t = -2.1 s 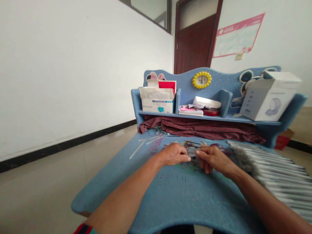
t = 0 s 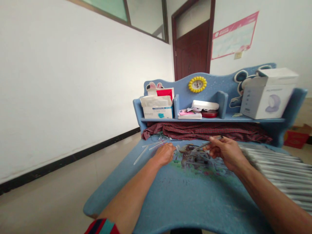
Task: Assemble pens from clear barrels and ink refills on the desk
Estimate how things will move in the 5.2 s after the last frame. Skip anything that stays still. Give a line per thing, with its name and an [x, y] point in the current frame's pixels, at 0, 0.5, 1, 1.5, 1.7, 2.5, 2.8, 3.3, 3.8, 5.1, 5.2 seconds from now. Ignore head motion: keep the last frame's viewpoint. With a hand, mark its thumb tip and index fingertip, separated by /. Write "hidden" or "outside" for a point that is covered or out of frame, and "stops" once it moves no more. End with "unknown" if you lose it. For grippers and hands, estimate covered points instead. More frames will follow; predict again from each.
clear pen barrel: [207, 145] [207, 146] [201, 144] [200, 145] [200, 144] [201, 142] [203, 143] [204, 144] [201, 139] [253, 146] [255, 147]
left hand: [173, 154]/[176, 155] [176, 159]/[177, 160] [181, 144]/[180, 142] [182, 144]/[178, 143] [182, 144]/[179, 144] [186, 145]/[185, 147] [190, 149]/[189, 152] [192, 150]/[189, 152] [188, 144]/[186, 149] [196, 153]/[193, 157] [196, 154]/[193, 157]
right hand: [209, 138]/[212, 143] [207, 140]/[210, 144] [207, 140]/[206, 140] [204, 141]/[204, 140] [205, 140]/[204, 139] [207, 139]/[206, 138] [208, 138]/[208, 139] [208, 140]/[209, 140] [213, 134]/[213, 136] [269, 148]/[260, 146] [276, 151]/[267, 149]

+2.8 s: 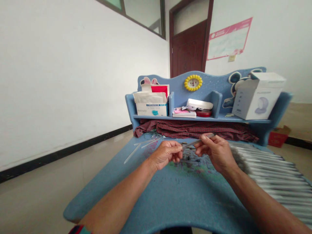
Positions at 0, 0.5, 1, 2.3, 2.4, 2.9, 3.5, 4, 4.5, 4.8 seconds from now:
clear pen barrel: [197, 142] [198, 143] [195, 139] [243, 145] [245, 146] [248, 149] hidden hidden hidden hidden
left hand: [184, 148]/[182, 151] [185, 149]/[183, 151] [182, 143]/[180, 148] [190, 152]/[186, 156] [190, 153]/[187, 156] [183, 148]/[180, 151] [164, 138]/[163, 141] [150, 138]/[149, 141] [149, 142]/[151, 143] [149, 146]/[151, 146]
right hand: [203, 137]/[202, 138] [202, 139]/[203, 139] [208, 134]/[207, 135] [257, 147]/[249, 146] [263, 151]/[255, 149] [267, 152]/[258, 150] [208, 155]/[203, 154] [197, 149]/[195, 151] [195, 150]/[195, 150] [198, 150]/[197, 152]

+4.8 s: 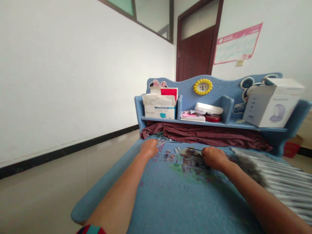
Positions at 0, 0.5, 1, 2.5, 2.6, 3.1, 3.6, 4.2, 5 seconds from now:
clear pen barrel: hidden hidden [162, 134] [185, 149] [185, 151] [188, 156] [189, 158] [191, 158] [192, 158]
thin black ink refill: hidden hidden hidden [214, 140] [216, 140] [228, 135] [214, 139] [207, 145] [204, 151]
right hand: [207, 156]/[205, 157] [211, 160]/[208, 160] [213, 161]/[208, 159] [215, 138]/[212, 138] [221, 134]/[216, 136] [231, 131]/[224, 132] [223, 134]/[217, 136] [208, 142]/[203, 138] [206, 159]/[206, 159]

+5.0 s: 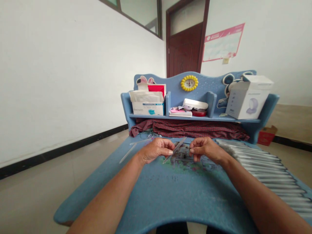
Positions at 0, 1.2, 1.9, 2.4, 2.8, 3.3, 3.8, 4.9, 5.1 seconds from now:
clear pen barrel: [175, 150] [175, 157] [174, 157] [173, 157] [172, 158] [171, 155] [170, 156] [178, 154] [179, 153]
left hand: [173, 154]/[175, 152] [174, 160]/[176, 157] [173, 160]/[176, 157] [174, 160]/[175, 158] [180, 156]/[179, 160] [178, 154]/[177, 158] [178, 155]/[176, 159] [178, 158]/[176, 159] [178, 158]/[177, 159]
right hand: [190, 152]/[191, 152] [192, 147]/[191, 144] [190, 149]/[190, 149] [188, 150]/[188, 150] [186, 149]/[186, 151] [185, 146]/[191, 153] [186, 146]/[190, 154] [185, 151]/[192, 158] [185, 148]/[192, 157]

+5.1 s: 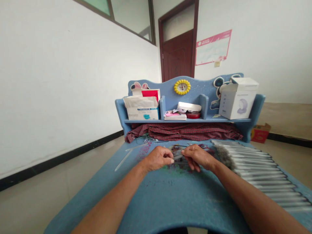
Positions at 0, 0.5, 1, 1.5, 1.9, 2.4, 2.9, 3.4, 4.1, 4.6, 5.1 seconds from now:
clear pen barrel: [175, 157] [177, 155] [178, 154] [179, 154] [179, 154] [181, 153] [179, 154] [180, 152] [179, 151] [191, 144] [189, 145]
left hand: [174, 162]/[173, 163] [174, 158]/[173, 158] [173, 157]/[171, 158] [173, 155]/[172, 158] [176, 157]/[174, 159] [174, 157]/[174, 158] [174, 155]/[173, 159] [175, 156]/[173, 159] [177, 155]/[175, 157] [140, 147]/[138, 149] [160, 157]/[165, 156]
right hand: [181, 152]/[188, 160] [183, 148]/[188, 157] [184, 147]/[190, 155] [186, 147]/[190, 154] [185, 145]/[191, 156] [186, 147]/[191, 157] [184, 145]/[190, 156] [185, 147]/[189, 155] [176, 151]/[178, 156] [189, 141]/[190, 145] [189, 141]/[190, 144]

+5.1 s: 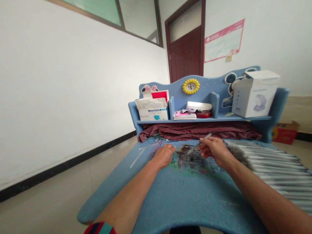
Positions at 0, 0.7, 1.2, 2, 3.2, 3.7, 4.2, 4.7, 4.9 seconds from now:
clear pen barrel: [200, 144] [197, 142] [196, 144] [196, 146] [234, 175] hidden hidden hidden hidden
clear pen barrel: [137, 158] [137, 158] [137, 158] [137, 158] [137, 158] [141, 154] [144, 150] [153, 153] [158, 152]
left hand: [171, 155]/[175, 154] [185, 154]/[184, 153] [189, 159]/[188, 156] [191, 163]/[188, 162] [176, 153]/[174, 155] [142, 146]/[141, 145] [142, 154]/[141, 151] [156, 148]/[156, 150] [162, 147]/[161, 148]
right hand: [199, 139]/[201, 143] [197, 137]/[198, 142] [194, 140]/[196, 145] [192, 145]/[193, 148] [220, 157]/[216, 156] [215, 151]/[213, 150] [201, 156]/[202, 155] [196, 157]/[197, 159] [196, 157]/[197, 159]

